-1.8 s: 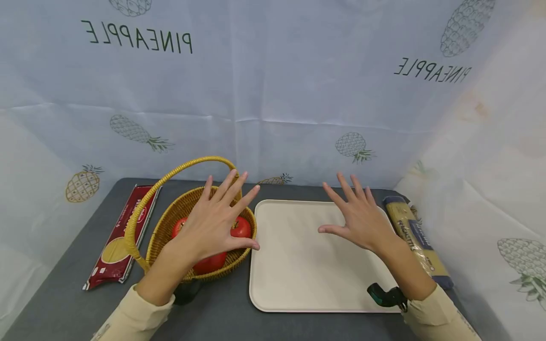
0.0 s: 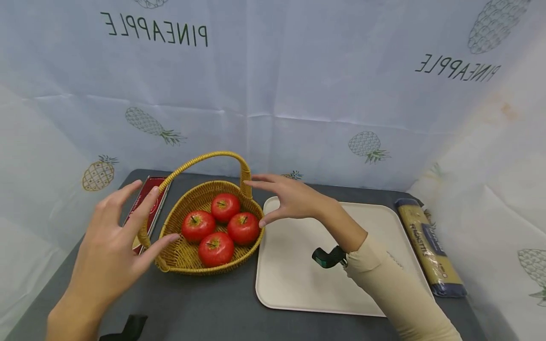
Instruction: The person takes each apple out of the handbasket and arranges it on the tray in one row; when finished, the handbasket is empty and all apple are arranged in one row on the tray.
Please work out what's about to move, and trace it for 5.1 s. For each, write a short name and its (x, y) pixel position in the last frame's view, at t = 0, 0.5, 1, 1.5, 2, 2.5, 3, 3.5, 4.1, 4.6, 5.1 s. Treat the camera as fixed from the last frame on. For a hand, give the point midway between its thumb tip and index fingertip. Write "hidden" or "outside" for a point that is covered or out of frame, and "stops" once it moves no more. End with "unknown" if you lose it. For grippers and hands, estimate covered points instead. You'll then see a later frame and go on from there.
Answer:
left hand: (164, 216) (148, 228) (146, 239) (146, 239) (146, 239) (146, 238) (145, 239) (145, 238) (145, 238) (144, 242) (143, 244)
right hand: (251, 206) (241, 210) (237, 216) (234, 221) (230, 225) (229, 229) (228, 231) (229, 233) (229, 235) stops

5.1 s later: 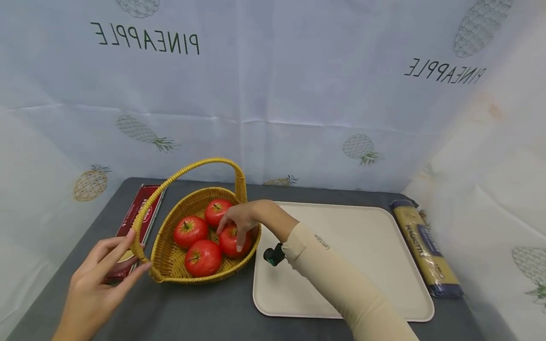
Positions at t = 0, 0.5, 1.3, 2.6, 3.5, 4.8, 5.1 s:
red apple: (235, 242) (235, 241) (233, 231) (266, 219) (284, 228) (287, 248) (287, 248)
right hand: (224, 246) (225, 245) (224, 233) (260, 223) (281, 233) (283, 252) (283, 253)

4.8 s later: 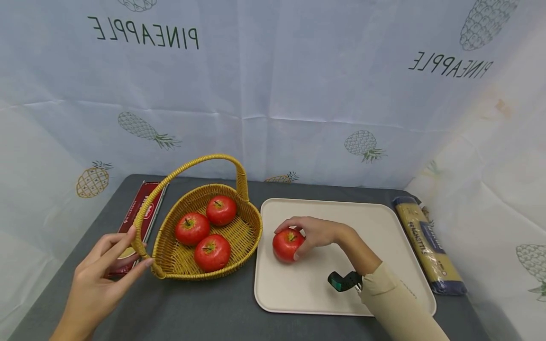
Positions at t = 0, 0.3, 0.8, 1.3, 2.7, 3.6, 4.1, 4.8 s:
right hand: (285, 249) (284, 250) (282, 251) (282, 251) (277, 238) (247, 226) (229, 232) (203, 239)

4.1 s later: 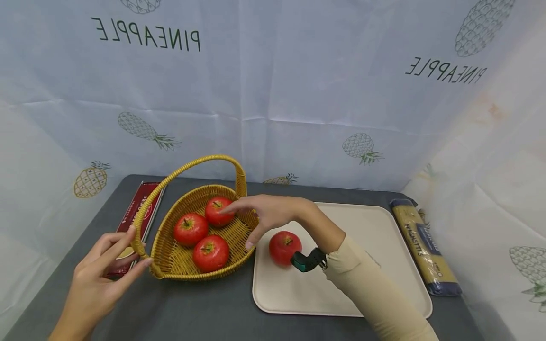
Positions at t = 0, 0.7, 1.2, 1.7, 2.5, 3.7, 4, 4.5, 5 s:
right hand: (229, 232) (203, 239) (198, 249) (197, 253) (194, 262) (203, 265) (204, 266) stops

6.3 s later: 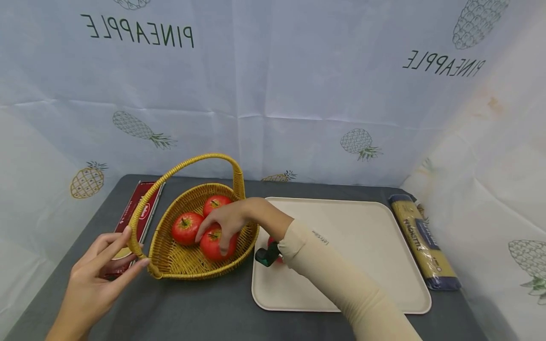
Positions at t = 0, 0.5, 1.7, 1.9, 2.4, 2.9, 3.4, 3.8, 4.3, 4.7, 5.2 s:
red apple: (218, 243) (222, 233) (265, 211) (277, 207) (313, 204) (333, 210) (330, 228) (328, 239) (325, 245) stops
right hand: (207, 251) (212, 239) (258, 218) (270, 214) (307, 210) (329, 216) (327, 234) (325, 244) (322, 251) stops

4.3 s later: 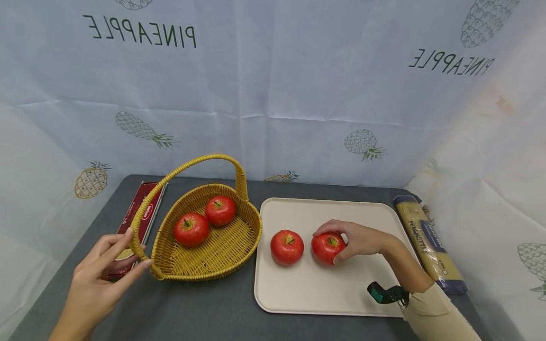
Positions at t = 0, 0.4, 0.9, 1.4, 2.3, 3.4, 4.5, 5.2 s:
right hand: (325, 253) (323, 255) (321, 254) (320, 255) (320, 254) (314, 223) (268, 214) (236, 219)

